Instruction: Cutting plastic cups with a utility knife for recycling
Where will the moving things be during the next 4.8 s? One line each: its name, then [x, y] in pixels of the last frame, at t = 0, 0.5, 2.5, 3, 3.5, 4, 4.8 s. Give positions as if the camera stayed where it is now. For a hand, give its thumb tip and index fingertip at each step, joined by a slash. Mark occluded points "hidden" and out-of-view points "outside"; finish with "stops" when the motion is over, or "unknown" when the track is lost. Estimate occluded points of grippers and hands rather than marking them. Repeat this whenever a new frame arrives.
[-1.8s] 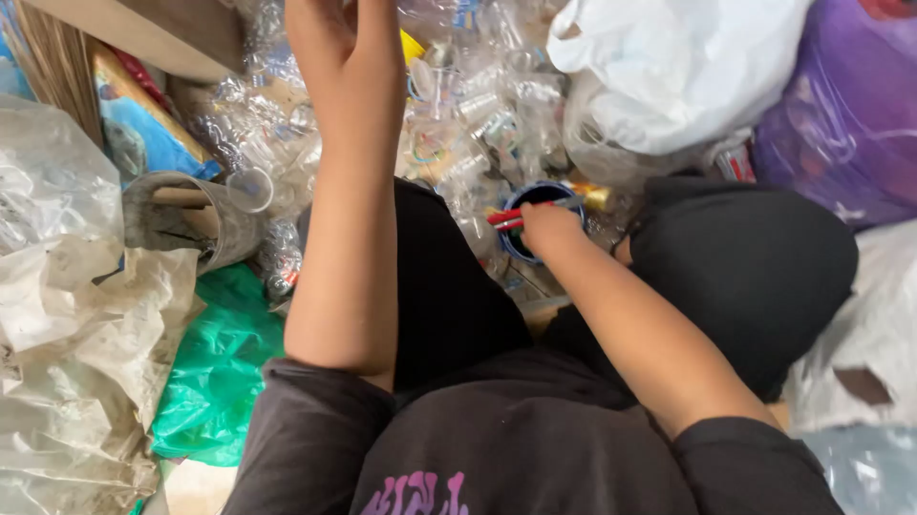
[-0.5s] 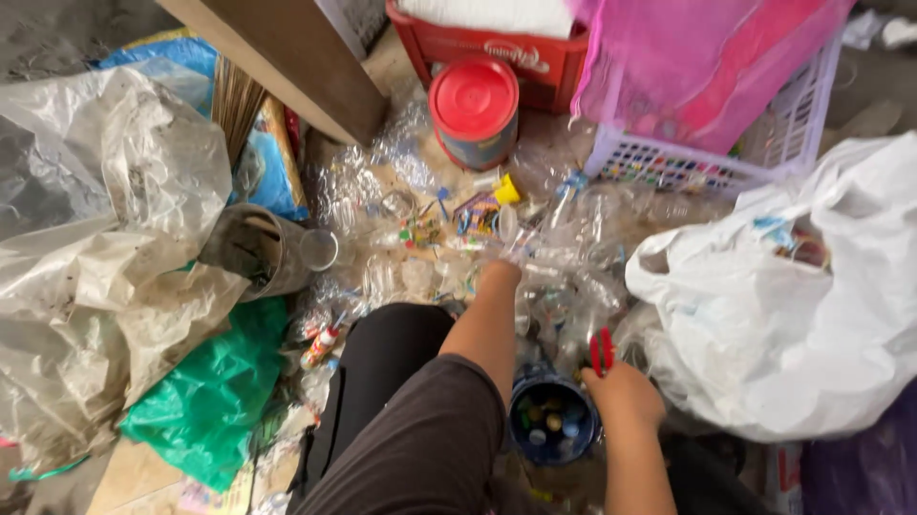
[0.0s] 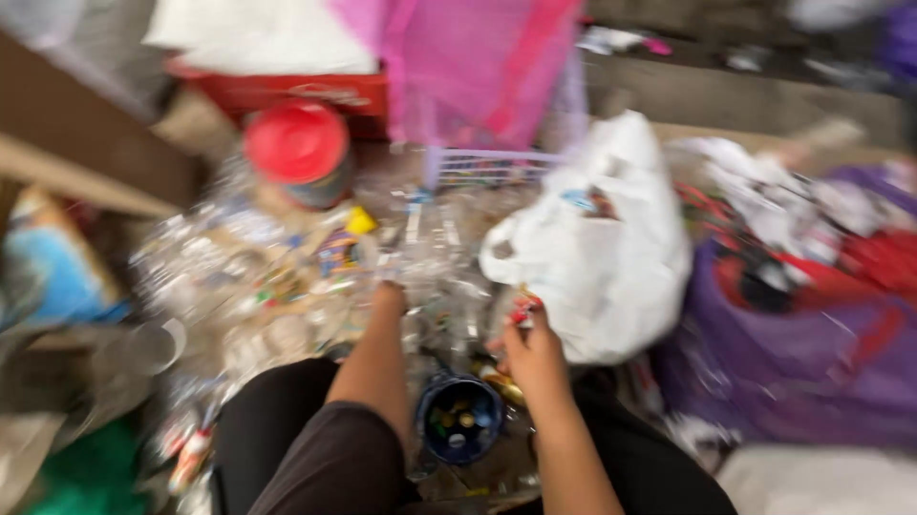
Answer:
red utility knife: [521, 313] [577, 239] [559, 239] [564, 248] [569, 258] [574, 268] [542, 272]
clear plastic cup: hidden [456, 232] hidden hidden hidden [530, 300] [517, 322]
left hand: [405, 292]/[402, 285] [441, 216]/[424, 220] unknown
right hand: [506, 323]/[513, 307] [613, 237]/[586, 207] [574, 245]/[546, 242] [557, 283]/[539, 289] [561, 284]/[529, 277] [568, 291]/[583, 282] [546, 278]/[560, 268]

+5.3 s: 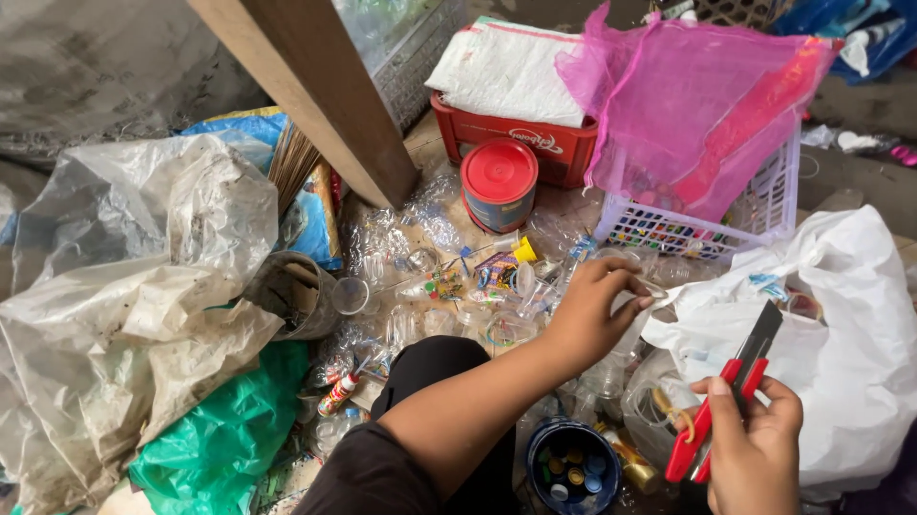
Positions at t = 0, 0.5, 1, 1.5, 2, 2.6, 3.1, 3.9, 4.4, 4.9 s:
red utility knife: [728, 391] [756, 425] [748, 408] [765, 420] [731, 409] [741, 426] [726, 420] [744, 431] [784, 411] [716, 421]
clear plastic cup: [628, 326] [627, 318] [640, 301] [644, 301] [665, 313] [688, 337] [683, 354] [680, 385] [688, 367] [697, 367]
left hand: [647, 306]/[639, 296] [645, 298]/[640, 291] [647, 293]/[642, 289] [645, 284]/[639, 281] [663, 300]/[661, 290] [685, 329]/[681, 328] [686, 349]/[678, 350] [696, 345]/[683, 351] [688, 318]/[682, 329] [709, 341]/[701, 341]
right hand: [720, 393]/[749, 386] [735, 431]/[754, 414] [752, 409]/[729, 386] [778, 431]/[746, 410] [732, 420]/[722, 412] [728, 418]/[741, 429] [715, 413]/[732, 425] [734, 422]/[752, 450] [798, 420]/[759, 429] [739, 409]/[692, 408]

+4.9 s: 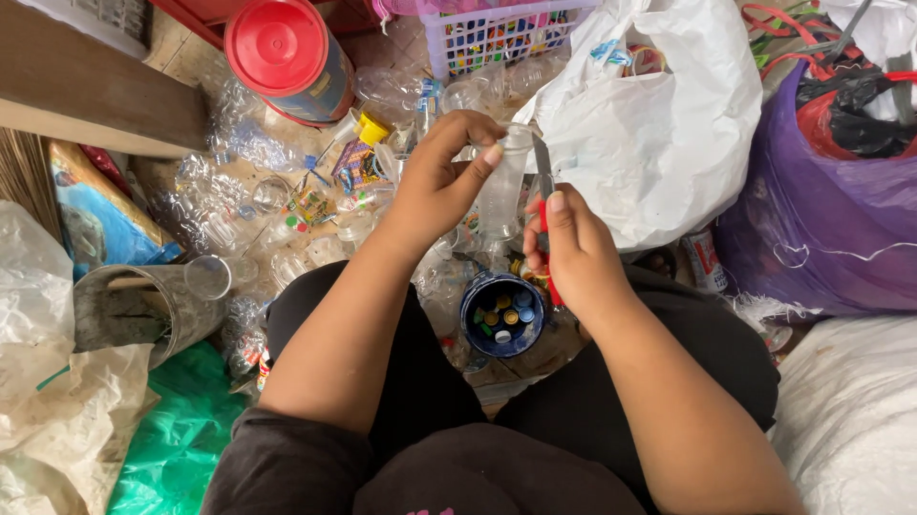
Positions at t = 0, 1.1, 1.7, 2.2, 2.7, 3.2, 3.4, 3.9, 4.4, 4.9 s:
red utility knife: [547, 215] [551, 218] [550, 220] [543, 226] [547, 226] [549, 224] [550, 223] [549, 226] [537, 226] [515, 188]
clear plastic cup: [503, 177] [517, 157] [514, 162] [511, 162] [515, 161] [516, 154] [516, 155] [516, 154] [508, 160] [479, 187]
left hand: [497, 143]/[491, 147] [535, 178]/[529, 176] [522, 176]/[520, 183] [519, 170]/[514, 180] [530, 175]/[521, 180] [539, 193]/[526, 189] [537, 198]/[527, 191] [520, 186]/[529, 184] [514, 179]/[516, 177] [469, 166]/[463, 174]
right hand: [557, 191]/[525, 215] [575, 189]/[534, 220] [569, 202]/[536, 239] [567, 198]/[532, 241] [572, 194]/[533, 235] [576, 200]/[534, 233] [574, 203]/[530, 235] [574, 203]/[532, 235] [560, 207]/[523, 240] [514, 183]/[490, 225]

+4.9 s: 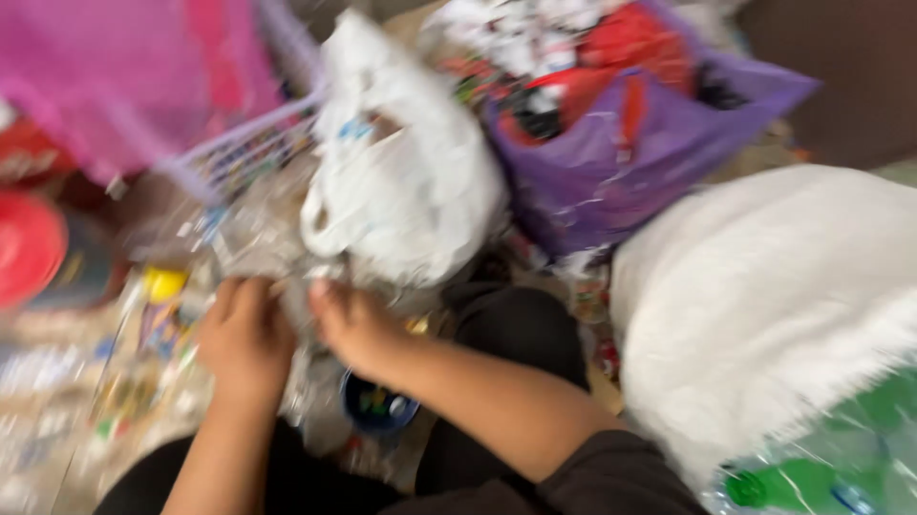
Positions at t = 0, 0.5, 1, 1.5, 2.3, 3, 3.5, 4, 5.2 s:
red utility knife: [324, 290] [308, 301] [347, 319] [354, 309] [356, 319] [350, 335] [351, 336] [359, 311] [358, 301]
clear plastic cup: [291, 300] [278, 302] [296, 305] [311, 277] [313, 283] [308, 291] [310, 294] [289, 301] [280, 260]
left hand: [274, 286]/[270, 295] [260, 290]/[263, 291] [291, 282]/[288, 292] [315, 266]/[314, 284] [321, 272]/[321, 294] [303, 273]/[304, 291] [305, 273]/[304, 291] [242, 268]/[266, 291] [297, 282]/[301, 284]
right hand: [317, 287]/[316, 329] [315, 293]/[319, 338] [330, 272]/[328, 318] [355, 272]/[345, 316] [361, 273]/[348, 320] [351, 280]/[337, 331] [353, 287]/[338, 336] [364, 293]/[354, 333] [358, 308]/[368, 336]

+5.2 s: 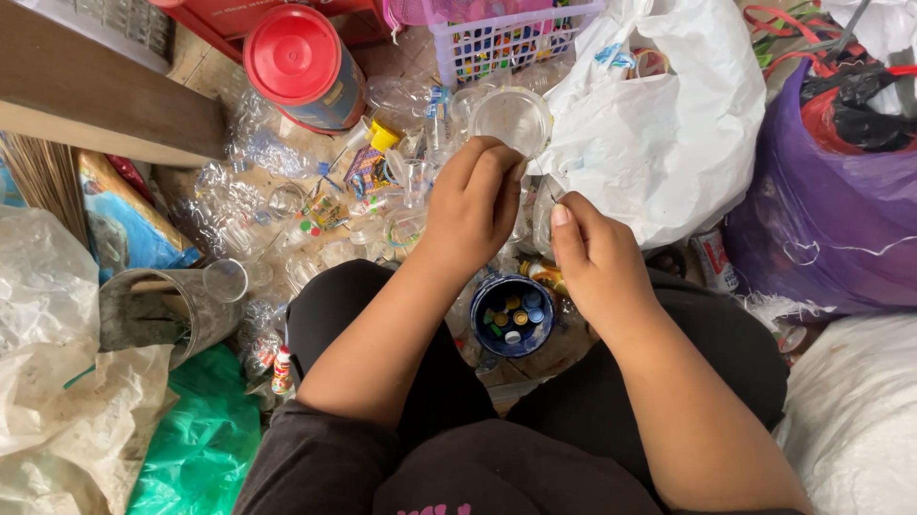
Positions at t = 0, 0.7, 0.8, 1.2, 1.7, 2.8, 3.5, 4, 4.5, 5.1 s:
red utility knife: [562, 200] [574, 213] [574, 211] [572, 199] [575, 221] [579, 232] [587, 218] [588, 215] [584, 163] [591, 182]
clear plastic cup: [510, 126] [513, 130] [516, 135] [526, 140] [533, 147] [541, 145] [482, 106] hidden hidden hidden
left hand: [518, 157]/[521, 160] [518, 154]/[520, 165] [521, 157]/[524, 167] [537, 176]/[542, 178] [540, 173]/[540, 169] [554, 185]/[555, 182] [499, 138]/[496, 124] [475, 137]/[461, 117] [443, 263]/[442, 258] [477, 243]/[472, 229]
right hand: [563, 207]/[555, 241] [558, 206]/[564, 216] [558, 204]/[563, 214] [581, 199]/[568, 237] [588, 191]/[562, 235] [609, 181]/[561, 213] [608, 187]/[567, 208] [605, 185]/[571, 205] [592, 167]/[569, 189] [603, 150]/[576, 173]

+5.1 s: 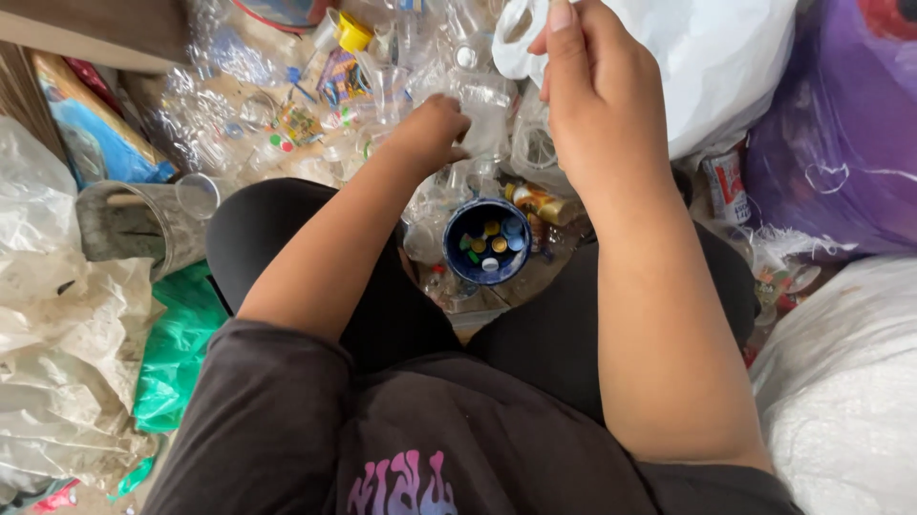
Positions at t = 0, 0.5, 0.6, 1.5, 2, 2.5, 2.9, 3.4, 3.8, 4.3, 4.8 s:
red utility knife: [557, 67] [562, 89] [549, 102] [493, 120] [494, 110] [493, 105] [500, 107] [494, 93] [489, 97] [492, 106] [533, 96]
clear plastic cup: [480, 122] [467, 69] [462, 76] [441, 77] [422, 68] [429, 71] [434, 77] [430, 61] [433, 64] [427, 76] [431, 90]
left hand: [458, 157]/[452, 140] [445, 124]/[410, 113] [432, 115]/[400, 97] [441, 77]/[458, 39] [435, 76]/[429, 41] [442, 70]/[432, 36] [451, 71]/[433, 43] [445, 48]/outside [425, 40]/[421, 50] [430, 63]/[424, 66] [423, 78]/[417, 90]
right hand: [564, 13]/[537, 55] [506, 77]/[510, 42] [490, 114]/[500, 49] [496, 130]/[488, 144] [497, 124]/[512, 125] [503, 126]/[522, 135] [507, 130]/[524, 138] [499, 112]/[512, 129] [497, 115]/[516, 126] [493, 116]/[517, 124] [532, 91]/[558, 115]

